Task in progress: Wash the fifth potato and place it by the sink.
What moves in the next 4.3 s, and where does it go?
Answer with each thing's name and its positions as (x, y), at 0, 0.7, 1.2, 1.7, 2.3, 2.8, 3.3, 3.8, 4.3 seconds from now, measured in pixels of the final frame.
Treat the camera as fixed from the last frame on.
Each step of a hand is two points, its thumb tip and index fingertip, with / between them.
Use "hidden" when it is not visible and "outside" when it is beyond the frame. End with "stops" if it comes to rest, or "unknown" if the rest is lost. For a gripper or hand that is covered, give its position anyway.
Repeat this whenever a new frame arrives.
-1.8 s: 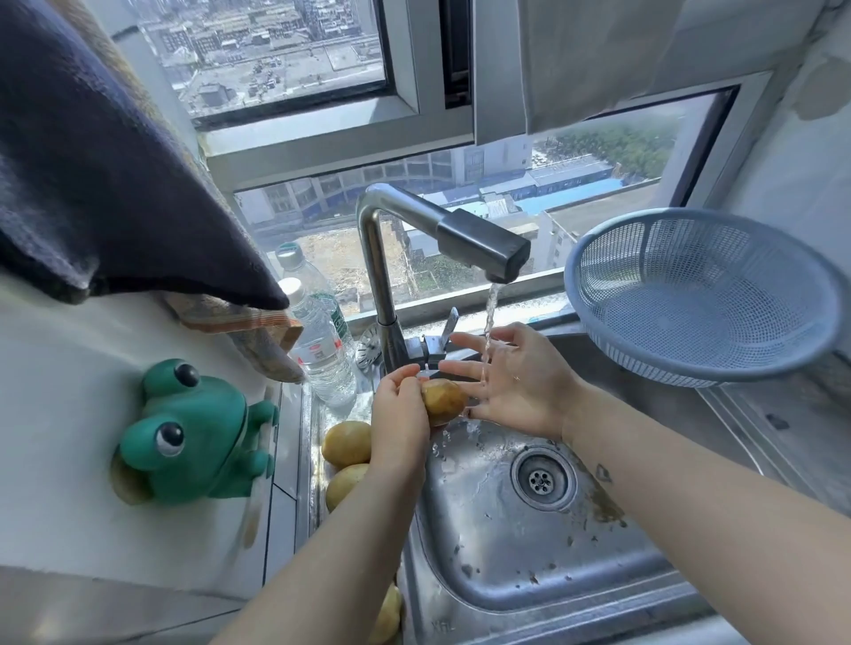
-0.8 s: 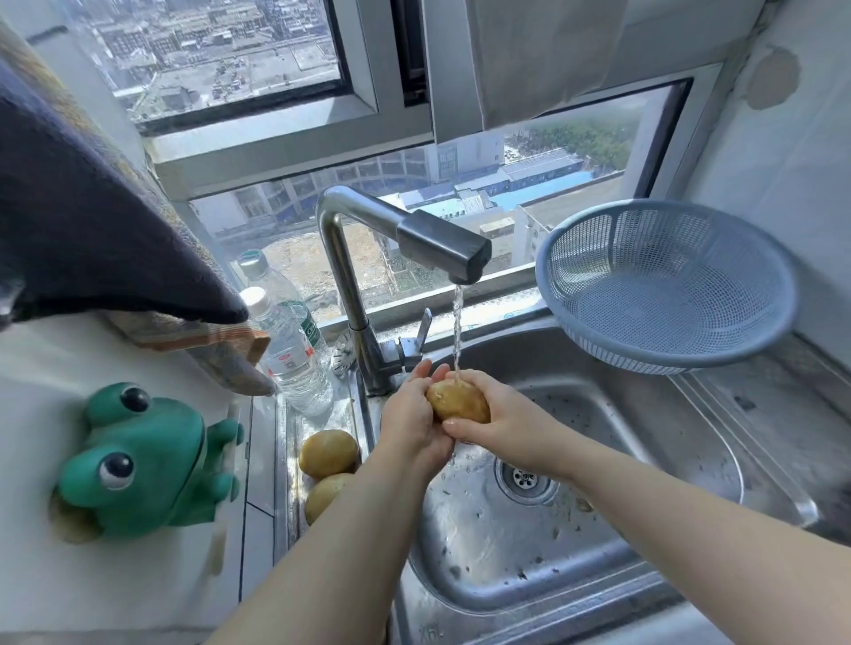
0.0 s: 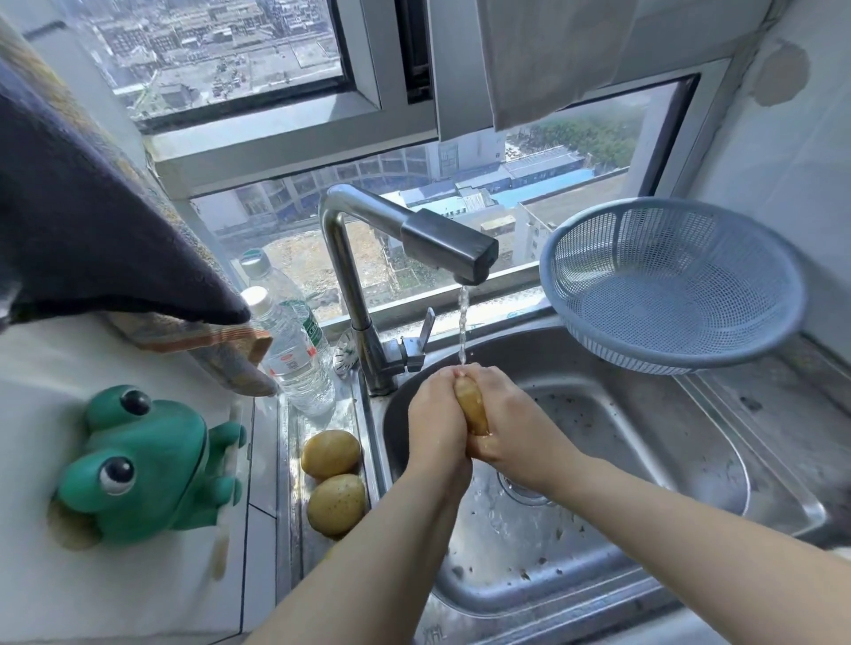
yellow-brown potato: (469, 403) (467, 402) (470, 399) (467, 406) (470, 388) (457, 415) (483, 403) (456, 390) (463, 401)
left hand: (455, 372)/(474, 372) (467, 382)/(470, 371) (460, 364)/(477, 364) (456, 371)/(474, 350) (450, 359)/(463, 355) (455, 368)/(465, 373) (473, 362)/(450, 345) (450, 353)/(466, 366) (460, 362)/(480, 365)
right hand: (449, 430)/(446, 372) (450, 417)/(464, 379) (455, 411)/(458, 366) (453, 355)/(441, 368) (445, 383)/(454, 366) (446, 380)/(426, 368) (467, 352)/(452, 376) (457, 371)/(442, 359) (441, 361)/(437, 364)

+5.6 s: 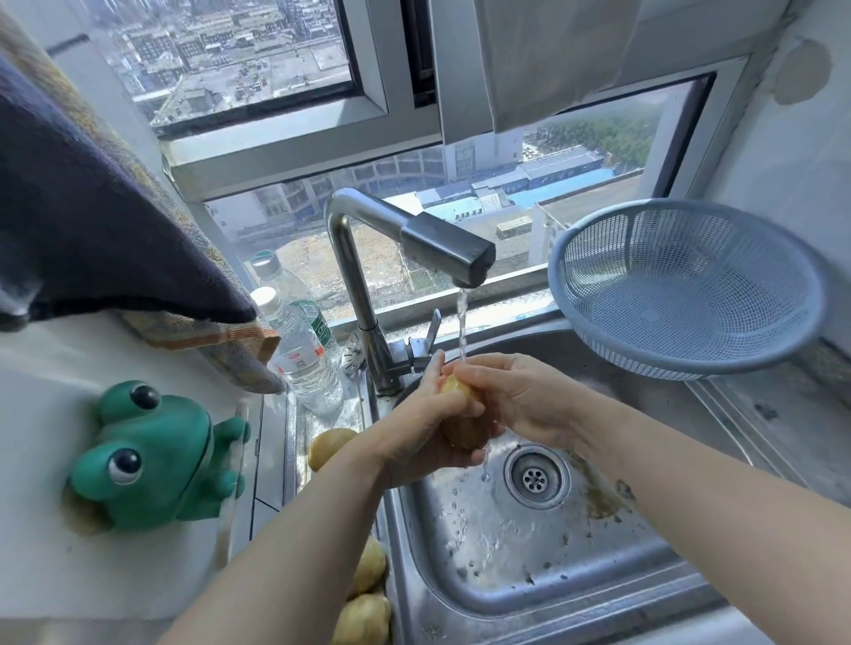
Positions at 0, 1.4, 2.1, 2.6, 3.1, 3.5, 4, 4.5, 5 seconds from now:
yellow-brown potato: (463, 414) (463, 404) (462, 392) (465, 390) (472, 372) (485, 377) (487, 400) (467, 387) (459, 378)
left hand: (488, 417)/(469, 351) (464, 369)/(471, 400) (451, 365)/(468, 392) (443, 352)/(480, 407) (484, 368)/(482, 410) (468, 346)/(491, 355) (477, 362)/(495, 351) (449, 340)/(470, 349) (492, 365)/(475, 347)
right hand: (452, 371)/(435, 377) (475, 358)/(451, 374) (473, 351)/(447, 355) (470, 340)/(461, 376) (489, 344)/(463, 361) (486, 354)/(452, 367) (469, 381)/(459, 400) (450, 363)/(434, 382) (473, 354)/(438, 386)

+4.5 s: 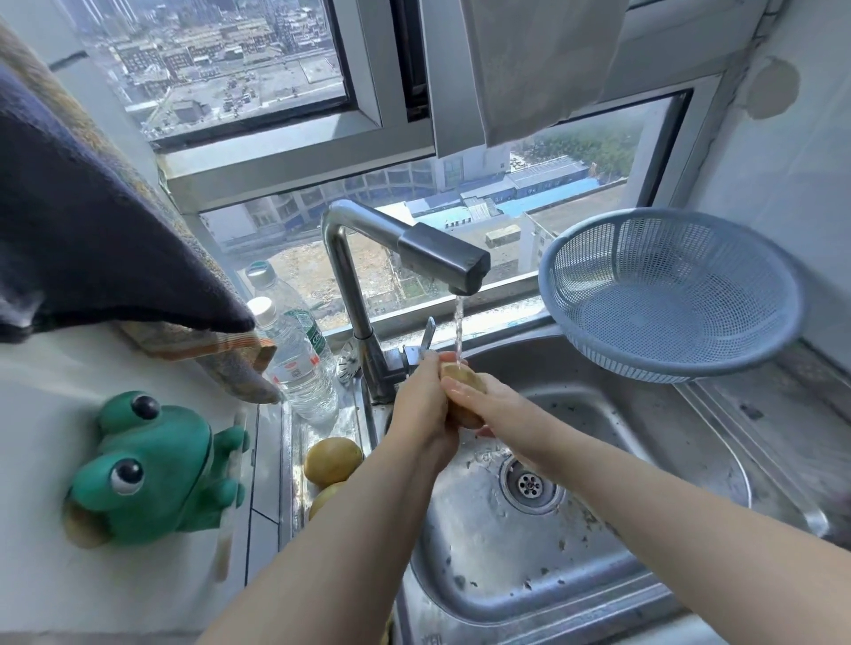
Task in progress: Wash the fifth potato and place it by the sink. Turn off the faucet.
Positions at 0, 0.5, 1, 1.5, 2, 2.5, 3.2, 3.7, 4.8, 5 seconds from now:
yellow-brown potato: (463, 394) (455, 385) (437, 391) (463, 398) (460, 386) (453, 413) (412, 476) (365, 474) (343, 508) (336, 513)
left hand: (445, 348)/(465, 356) (487, 371)/(470, 354) (441, 374)/(463, 367) (435, 371)/(444, 353) (460, 361)/(492, 375) (447, 397)/(455, 398) (426, 463)/(410, 447) (380, 465)/(373, 459) (343, 505)/(333, 477) (335, 510)/(322, 482)
right hand: (446, 370)/(430, 389) (468, 360)/(434, 393) (433, 384)/(425, 353) (478, 352)/(439, 371) (459, 394)/(441, 351) (457, 365)/(443, 376) (450, 293)/(429, 320) (423, 280)/(410, 315) (449, 489)/(446, 489) (374, 626)/(358, 577)

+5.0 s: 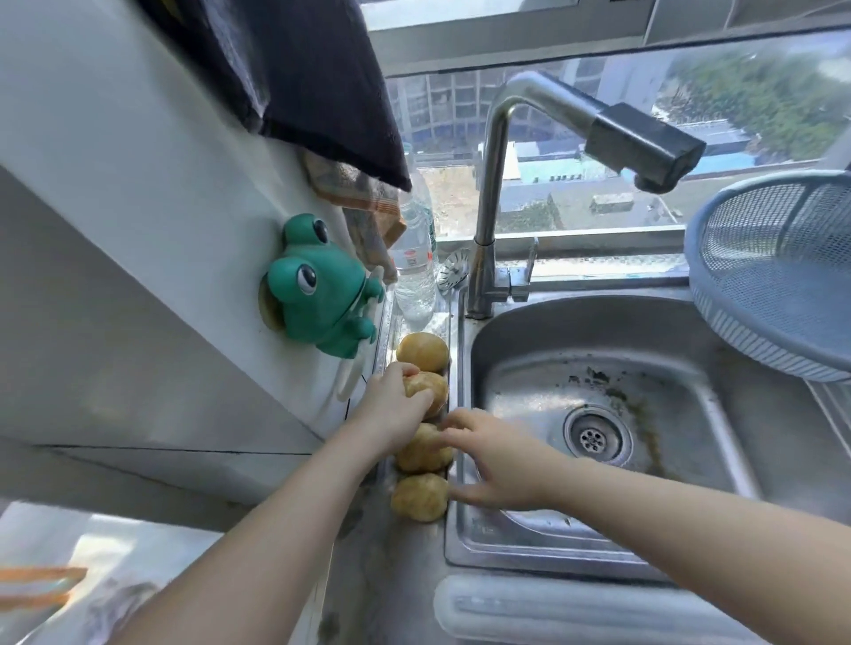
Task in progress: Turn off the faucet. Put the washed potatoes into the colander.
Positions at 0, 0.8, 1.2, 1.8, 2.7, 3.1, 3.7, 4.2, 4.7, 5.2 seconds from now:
yellow-brown potato: (425, 392) (420, 393) (417, 378) (436, 367) (670, 320) (784, 277) (793, 278) (806, 278) (820, 270) (820, 270)
yellow potato: (423, 450) (413, 445) (412, 448) (455, 428) hidden hidden outside outside outside outside
yellow potato: (420, 497) (414, 496) (421, 501) (455, 485) (791, 316) outside outside outside outside outside
left hand: (428, 388)/(417, 364) (415, 388)/(407, 360) (419, 373)/(409, 346) (442, 356)/(437, 336) (734, 311)/(716, 278) (841, 262)/(822, 238) (845, 256)/(811, 264) (840, 280)/(842, 254) outside (539, 385)/(549, 366)
right hand: (442, 489)/(432, 450) (420, 533)/(408, 481) (431, 535)/(419, 479) (453, 506)/(446, 460) (748, 332)/(757, 303) (841, 305)/outside outside/(849, 291) outside (843, 284)/(838, 267) (579, 386)/(571, 377)

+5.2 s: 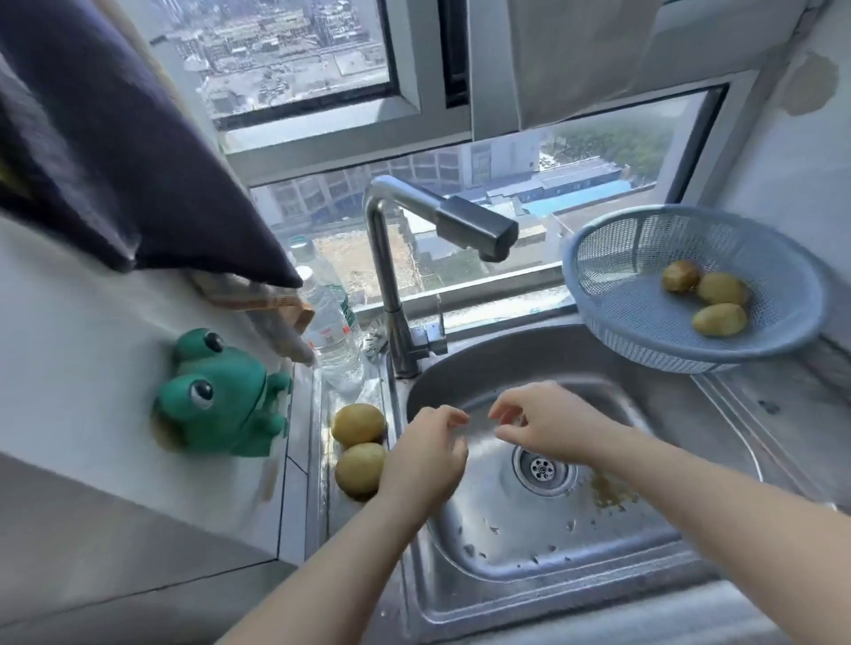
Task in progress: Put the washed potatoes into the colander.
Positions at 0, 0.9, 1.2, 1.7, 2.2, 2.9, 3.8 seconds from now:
yellow potato: (358, 424) (352, 427) (371, 420) (509, 406) (654, 277) (632, 267) (636, 267)
yellow potato: (362, 469) (369, 467) (371, 467) (467, 419) (594, 282) hidden hidden
yellow potato: (719, 319) (719, 319) (719, 319) (719, 319) (719, 319) (719, 319) (666, 299)
left hand: (460, 434)/(468, 413) (357, 479)/(359, 445) (361, 475)/(363, 440) (472, 407)/(479, 416) (605, 273)/(592, 282) (593, 296)/(582, 276) (598, 291)/(596, 275)
right hand: (494, 427)/(488, 419) (362, 426)/(336, 407) (371, 434)/(355, 390) (486, 390)/(478, 390) (657, 241)/(618, 266) (615, 265)/(629, 259) (670, 310)/(657, 287)

